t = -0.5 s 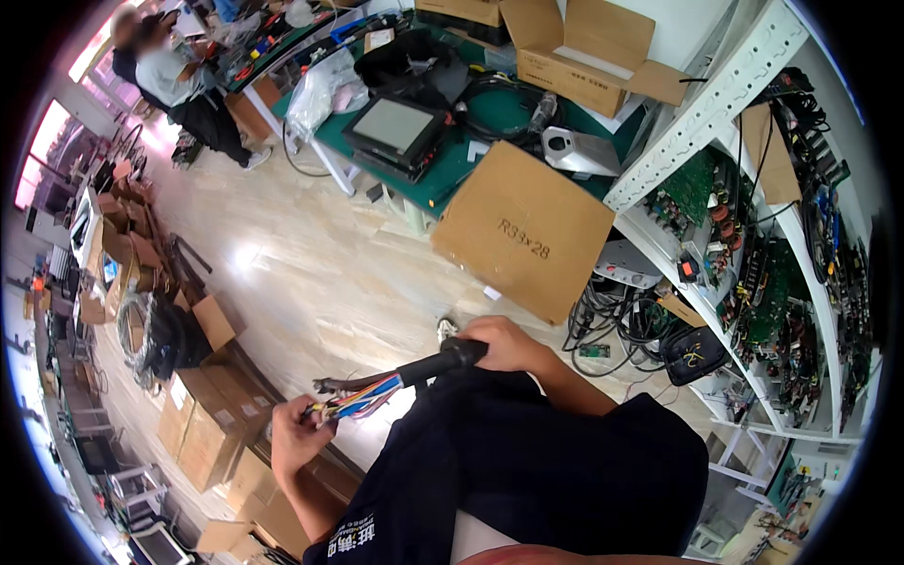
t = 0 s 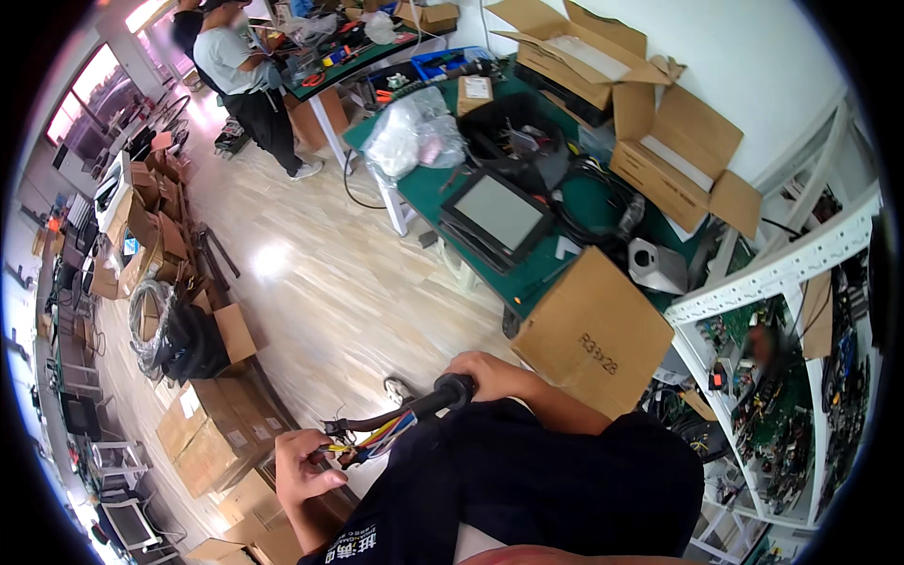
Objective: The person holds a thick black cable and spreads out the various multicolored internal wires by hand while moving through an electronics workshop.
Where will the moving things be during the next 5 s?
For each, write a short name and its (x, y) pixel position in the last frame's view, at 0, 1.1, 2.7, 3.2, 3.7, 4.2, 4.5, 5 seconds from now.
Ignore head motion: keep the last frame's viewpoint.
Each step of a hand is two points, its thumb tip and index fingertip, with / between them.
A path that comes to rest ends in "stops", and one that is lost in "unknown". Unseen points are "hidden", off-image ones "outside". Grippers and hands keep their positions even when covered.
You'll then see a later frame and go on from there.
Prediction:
thick black cable with multicolored wires: (412, 411) (231, 302) (197, 297) (244, 250) (247, 272) (264, 252) (277, 238) (313, 189)
left hand: (343, 474)/(326, 453) (183, 332)/(181, 327) (201, 311)/(198, 312) (239, 261)/(232, 262) (237, 286)/(233, 282) (222, 318)/(221, 312) (263, 246)/(265, 240) (301, 191)/(307, 186)
right hand: (459, 401)/(445, 386) (272, 275)/(267, 268) (338, 343)/(347, 346) (302, 273)/(309, 276) (329, 441)/(324, 442) (360, 355)/(361, 362) (304, 243)/(315, 231) (316, 205)/(325, 196)

